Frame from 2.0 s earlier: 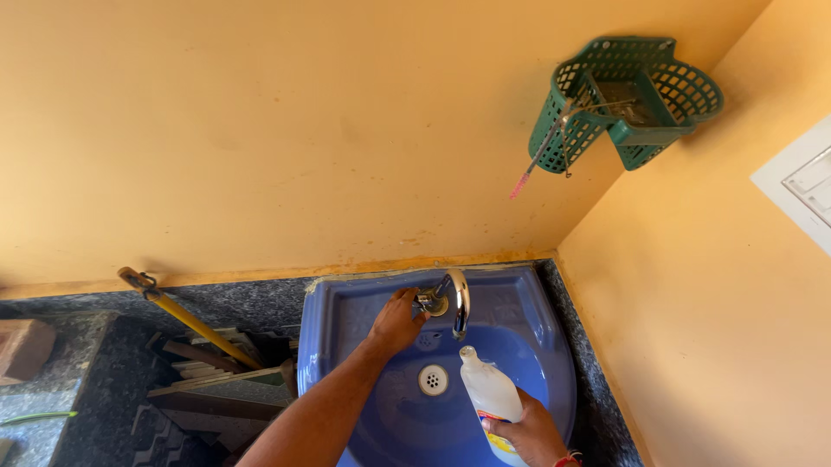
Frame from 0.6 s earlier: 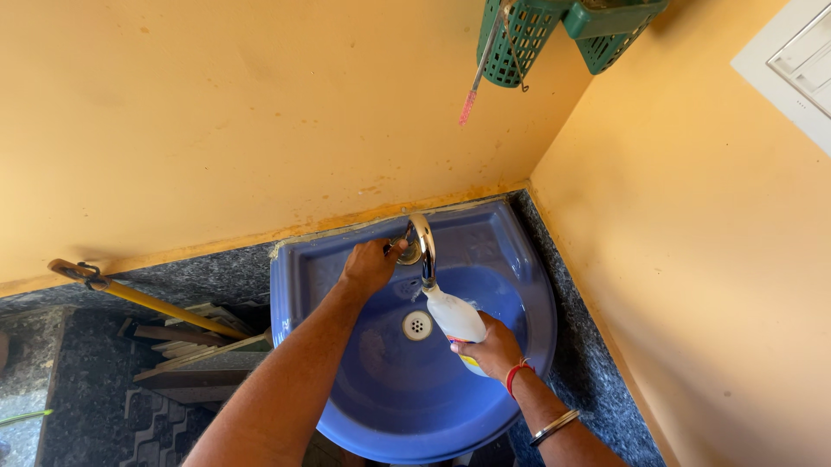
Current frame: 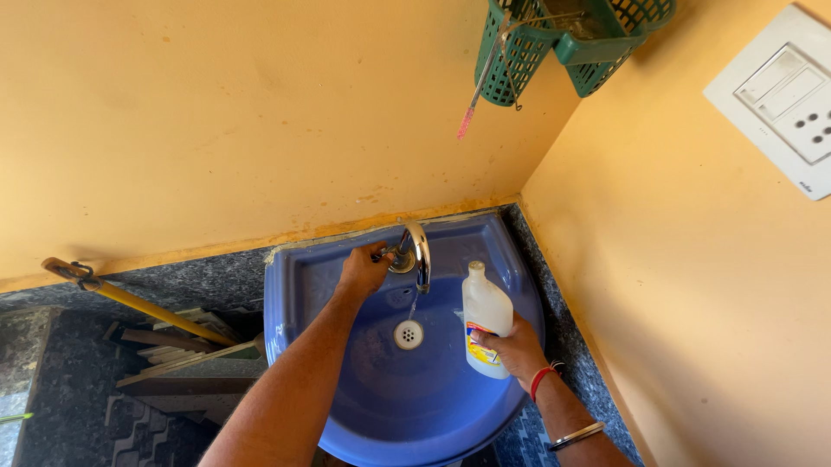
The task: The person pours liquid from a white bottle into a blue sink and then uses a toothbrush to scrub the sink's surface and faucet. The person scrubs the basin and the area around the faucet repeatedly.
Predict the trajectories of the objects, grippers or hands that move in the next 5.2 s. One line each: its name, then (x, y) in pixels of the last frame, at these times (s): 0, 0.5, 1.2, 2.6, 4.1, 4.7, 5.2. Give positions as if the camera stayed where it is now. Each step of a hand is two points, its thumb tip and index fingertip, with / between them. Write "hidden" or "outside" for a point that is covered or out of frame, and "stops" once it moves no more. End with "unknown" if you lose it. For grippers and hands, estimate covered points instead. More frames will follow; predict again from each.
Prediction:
white plastic bottle: (487, 324) (501, 279) (515, 264) (503, 252) (529, 231) (507, 196) (434, 192)
chrome faucet handle: (386, 256) (380, 255) (378, 251) (377, 250) (373, 260) stops
left hand: (391, 255)/(382, 242) (387, 255)/(390, 244) (386, 250)/(389, 242) (386, 251)/(391, 243) (379, 264)/(362, 250) (342, 276)/(333, 267) (299, 292)/(299, 282)
right hand: (472, 337)/(478, 314) (498, 297)/(519, 275) (505, 271)/(508, 252) (499, 255)/(495, 243) (517, 231)/(517, 229) (497, 211)/(495, 185) (428, 194)/(413, 189)

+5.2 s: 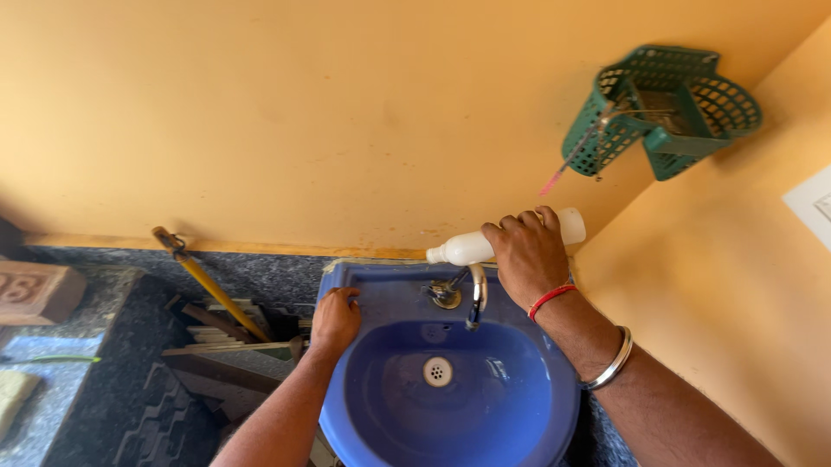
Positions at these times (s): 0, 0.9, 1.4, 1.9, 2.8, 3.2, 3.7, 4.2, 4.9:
white plastic bottle: (509, 240) (437, 249) (446, 246) (547, 318) (506, 369) (503, 365) (494, 359) (496, 359) (506, 367)
left hand: (353, 302)/(355, 292) (341, 303)/(350, 296) (347, 304)/(352, 296) (431, 305)/(424, 276) (448, 290)/(432, 299) (449, 288)/(432, 297) (456, 291)/(430, 298) (448, 278)/(431, 294) (454, 291)/(429, 277)
right hand: (503, 241)/(489, 233) (426, 259)/(424, 256) (438, 247)/(429, 231) (537, 340)/(560, 309) (502, 387)/(512, 364) (500, 384)/(510, 361) (490, 378)/(502, 353) (491, 377)/(504, 353) (502, 386)/(513, 362)

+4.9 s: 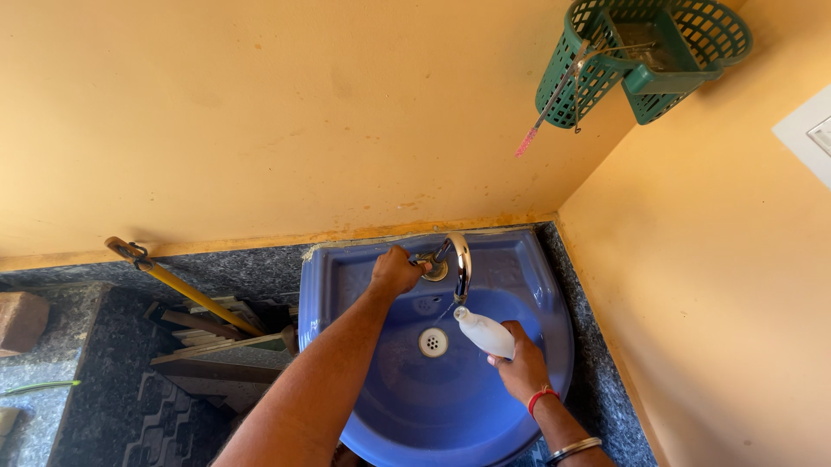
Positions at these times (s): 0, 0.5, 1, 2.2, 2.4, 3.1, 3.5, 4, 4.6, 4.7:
white plastic bottle: (491, 337) (439, 354) (412, 316) (415, 273) (422, 263) (414, 230) (384, 237) (367, 297) (375, 312) (380, 309)
left hand: (431, 267)/(404, 256) (362, 263)/(357, 256) (314, 290)/(313, 279) (322, 297)/(314, 271) (320, 304)/(313, 273) (326, 292)/(325, 259) (313, 290)/(320, 260) (309, 301)/(305, 282) (311, 310)/(302, 282) (309, 311)/(304, 283)
right hand: (488, 356)/(497, 331) (444, 380)/(442, 340) (401, 334)/(399, 293) (405, 285)/(403, 260) (416, 267)/(405, 250) (407, 238)/(389, 225) (374, 247)/(356, 236) (354, 321)/(338, 305) (363, 337)/(348, 319) (371, 333)/(352, 317)

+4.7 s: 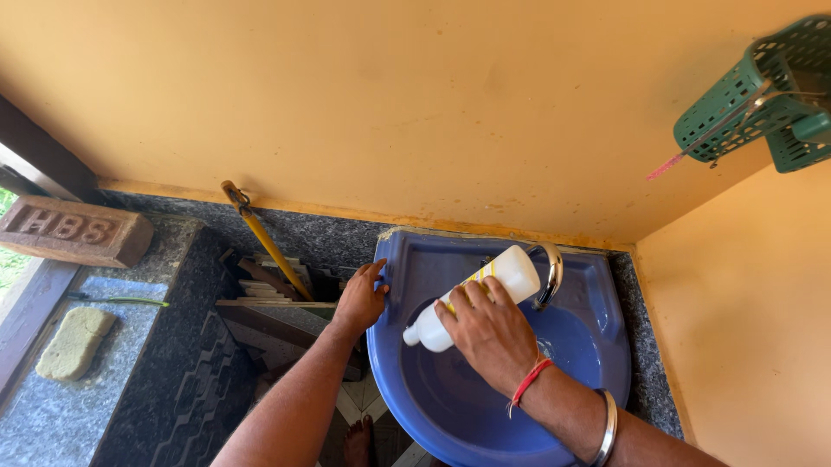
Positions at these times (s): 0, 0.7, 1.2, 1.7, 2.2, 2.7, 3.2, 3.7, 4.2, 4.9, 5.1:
white plastic bottle: (473, 298) (534, 379) (540, 373) (532, 361) (532, 360) (533, 357) (535, 360) (545, 365) (621, 382) (534, 368) (521, 352)
left hand: (383, 287)/(384, 259) (480, 281)/(474, 250) (483, 275)/(479, 269) (485, 269)/(477, 271) (486, 270)/(477, 271) (487, 269)/(477, 271) (493, 251)/(478, 275) (492, 272)/(476, 262) (484, 276)/(467, 270) (440, 301)/(440, 299) (430, 298)/(432, 296)
right hand: (460, 319)/(444, 300) (531, 396)/(543, 374) (531, 386)/(554, 366) (524, 374)/(543, 359) (521, 373)/(539, 358) (522, 372)/(540, 357) (523, 374)/(541, 359) (534, 379)/(554, 367) (620, 399)/(616, 362) (545, 383)/(521, 354) (528, 364)/(506, 335)

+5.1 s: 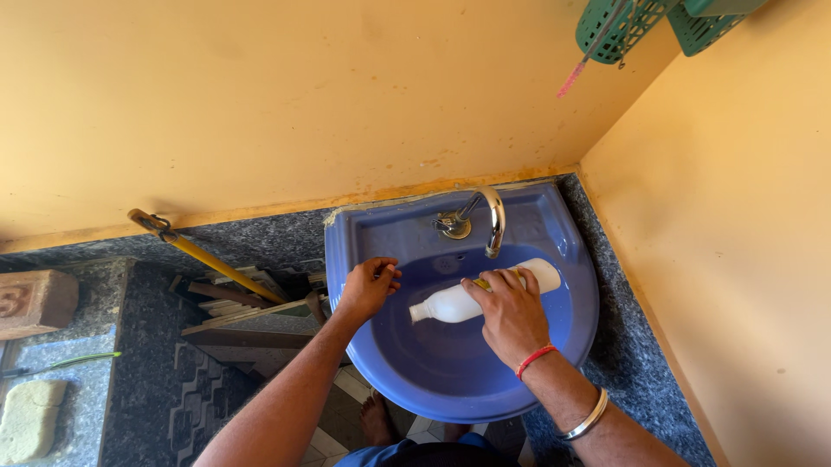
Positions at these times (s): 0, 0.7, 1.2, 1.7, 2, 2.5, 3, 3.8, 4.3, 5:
white plastic bottle: (486, 294) (584, 323) (660, 340) (650, 323) (653, 333) (660, 361) (656, 364) (586, 370) (522, 360) (450, 346)
left hand: (390, 266)/(394, 264) (423, 282)/(430, 276) (462, 289)/(462, 287) (526, 280)/(526, 256) (542, 284)/(543, 261) (550, 277)/(551, 255) (541, 283)/(540, 263) (487, 309)/(483, 300) (420, 315)/(418, 307) (343, 298)/(350, 287)
right hand: (495, 304)/(468, 282) (594, 341)/(563, 311) (641, 348)/(659, 315) (634, 331)/(652, 308) (637, 340)/(655, 320) (646, 372)/(652, 341) (647, 377)/(635, 346) (593, 381)/(560, 364) (530, 367)/(499, 358) (454, 354)/(426, 343)

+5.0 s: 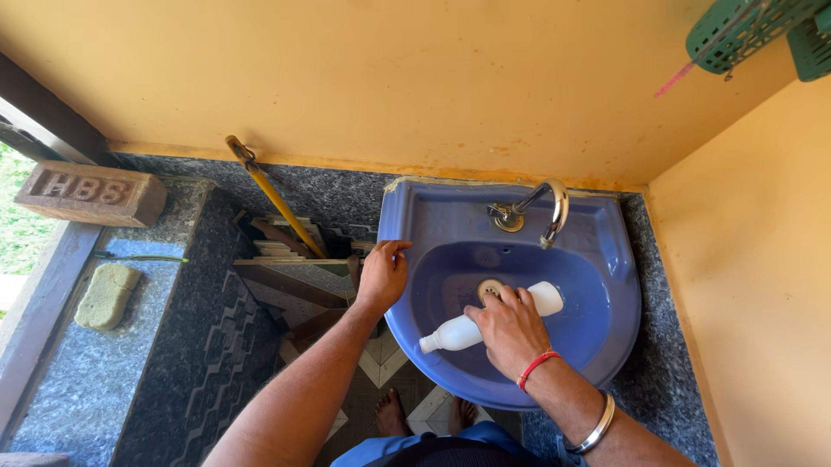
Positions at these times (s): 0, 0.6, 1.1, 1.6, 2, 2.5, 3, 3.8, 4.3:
white plastic bottle: (493, 319) (474, 247) (480, 207) (524, 208) (604, 187) (660, 196) (639, 215) (532, 258) (545, 304)
left hand: (398, 253)/(406, 245) (376, 245)/(382, 231) (382, 239)/(386, 227) (394, 234)/(396, 217) (415, 232)/(418, 216) (431, 236)/(435, 220) (503, 203)/(508, 190) (418, 242)/(429, 226) (422, 248)/(432, 235)
right hand: (495, 328)/(470, 311) (467, 262)/(462, 232) (471, 217)/(475, 196) (510, 214)/(519, 190) (593, 207)/(597, 179) (643, 205)/(629, 174) (629, 237)/(630, 204) (523, 270)/(530, 239) (543, 323)/(528, 295)

